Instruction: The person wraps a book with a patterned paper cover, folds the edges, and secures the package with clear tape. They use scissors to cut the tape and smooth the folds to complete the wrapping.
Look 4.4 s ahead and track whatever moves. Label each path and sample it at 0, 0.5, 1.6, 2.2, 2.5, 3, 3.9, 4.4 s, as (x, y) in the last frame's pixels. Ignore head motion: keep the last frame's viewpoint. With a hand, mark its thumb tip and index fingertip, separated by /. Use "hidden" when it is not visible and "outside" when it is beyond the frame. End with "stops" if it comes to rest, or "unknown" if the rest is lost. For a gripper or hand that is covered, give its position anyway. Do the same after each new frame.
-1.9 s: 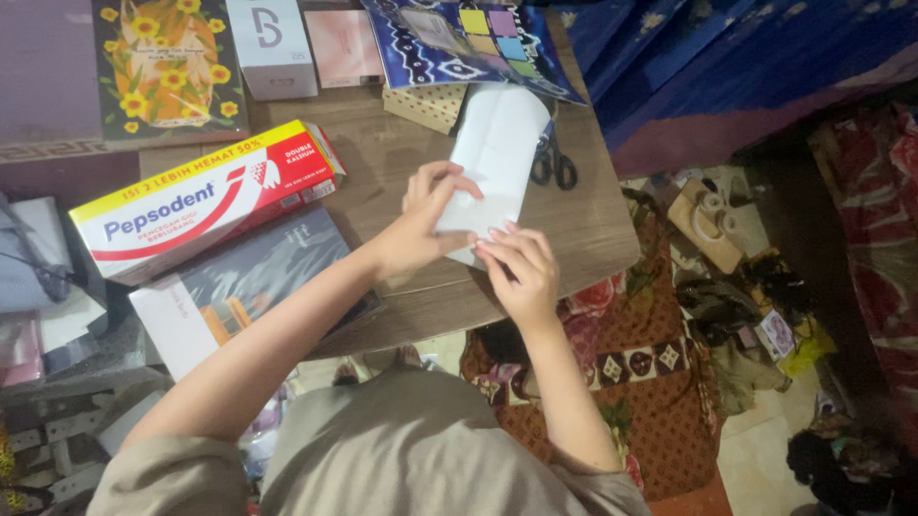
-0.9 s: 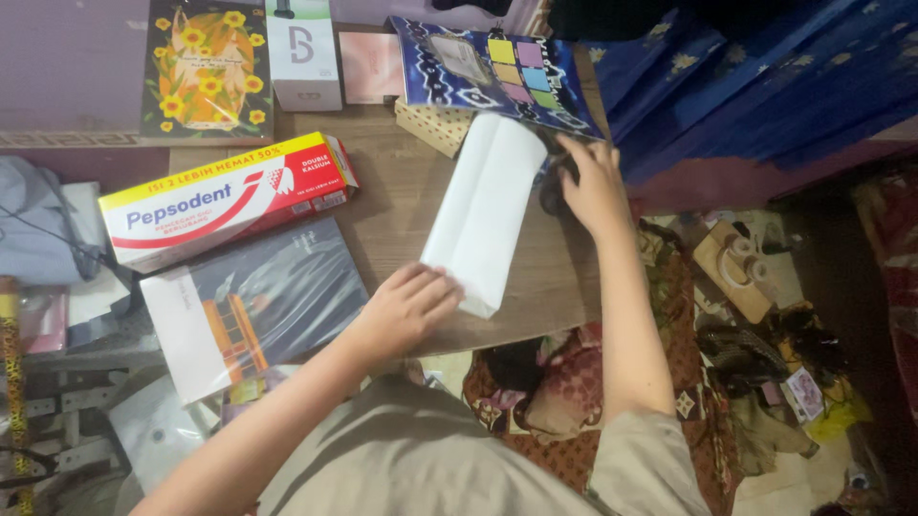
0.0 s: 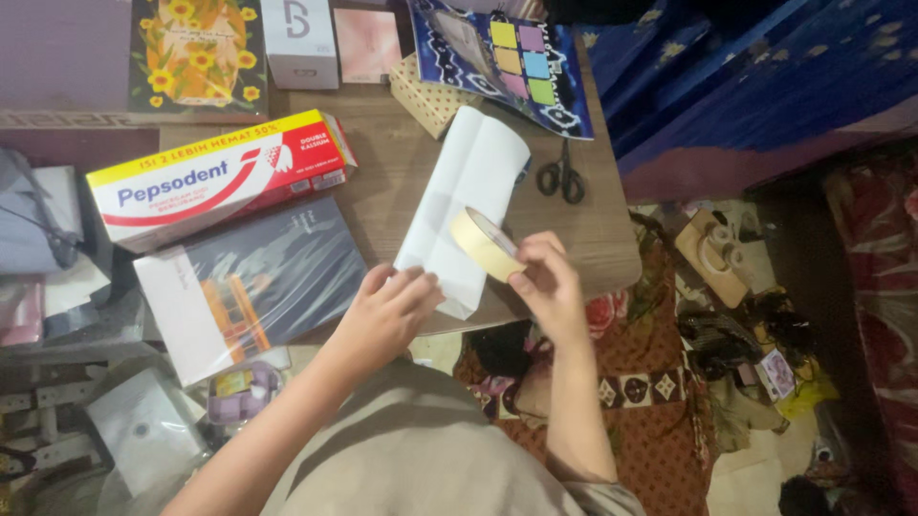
white paper-wrapped package: (463, 209) (440, 239) stops
roll of masking tape: (488, 245) (461, 259) (465, 259) (447, 206) (464, 195) (468, 199) (427, 184) (401, 180)
black-handled scissors: (562, 166) (562, 166) (562, 166) (562, 166) (562, 166) (562, 166) (578, 200) (480, 167)
left hand: (425, 314)/(440, 293) (435, 301)/(414, 241) (406, 275)/(411, 242) (433, 164)/(421, 134) (448, 146)/(440, 112) (475, 120)/(470, 98) (444, 81)/(451, 69) (418, 85)/(446, 60)
right hand: (510, 274)/(513, 261) (471, 307)/(479, 291) (432, 280)/(462, 285) (409, 218)/(447, 204) (429, 204)/(450, 208) (433, 201)/(459, 201) (573, 227)/(583, 212) (491, 221)/(495, 133)

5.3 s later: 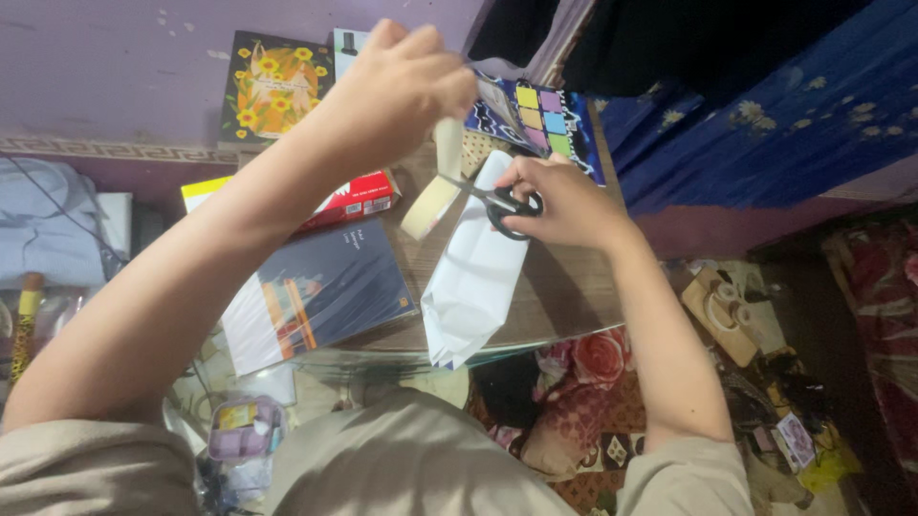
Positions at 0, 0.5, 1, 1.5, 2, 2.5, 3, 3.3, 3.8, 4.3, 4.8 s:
white paper-wrapped package: (478, 261) (478, 261) (478, 261) (478, 261) (478, 261) (478, 261) (490, 249) (496, 246) (503, 250) (508, 251) (513, 246)
roll of masking tape: (430, 208) (430, 168) (378, 150) stops
black-handled scissors: (488, 198) (481, 175) (483, 179) (425, 149) (410, 193) stops
strip of masking tape: (449, 146) (415, 83) (405, 124) (393, 174) (392, 260) (475, 312) (493, 402) (476, 401) (502, 382) (522, 372) (536, 359)
left hand: (448, 110)/(452, 105) (398, 41)/(394, 36) unknown
right hand: (506, 227)/(504, 191) (493, 210)/(506, 171) (484, 208)/(499, 178) (422, 173)/(429, 156) (410, 199)/(414, 170) (487, 323)/(488, 311) (480, 400)/(485, 383) (463, 385)/(479, 381) (474, 354)/(507, 355) (475, 347)/(524, 352) (478, 338)/(537, 338)

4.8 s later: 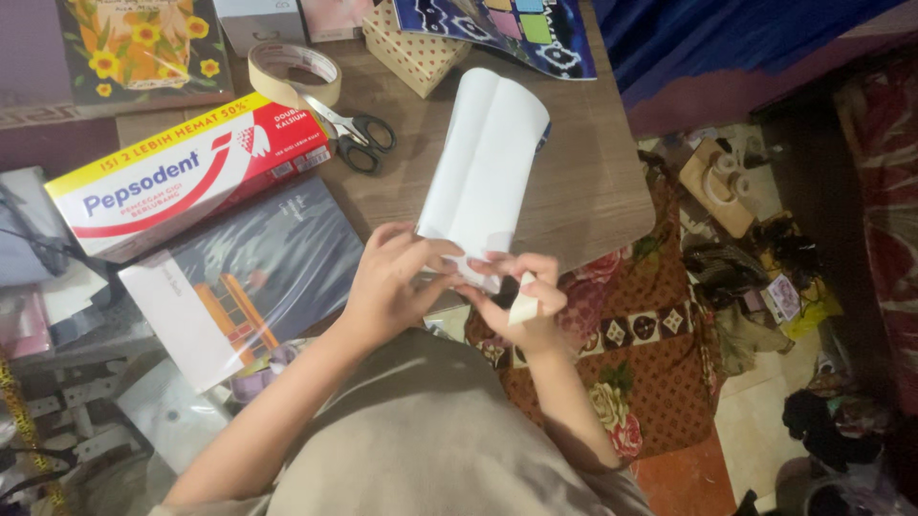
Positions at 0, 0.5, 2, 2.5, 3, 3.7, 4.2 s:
white paper-wrapped package: (483, 178) (482, 166) (486, 155) stops
strip of masking tape: (524, 302) (547, 268) (504, 289) (485, 255) (489, 252) (480, 253) (478, 256)
left hand: (452, 278)/(453, 254) (460, 269)/(478, 263) (477, 248)/(474, 214) (468, 243)/(472, 218) (471, 245)/(470, 217) (453, 262)/(470, 213) (446, 260)/(466, 216)
right hand: (459, 286)/(521, 282) (532, 274)/(548, 243) (506, 275)/(511, 287) (465, 260)/(484, 265) (466, 252)/(483, 261) (471, 254)/(502, 266) (496, 262)/(517, 273)

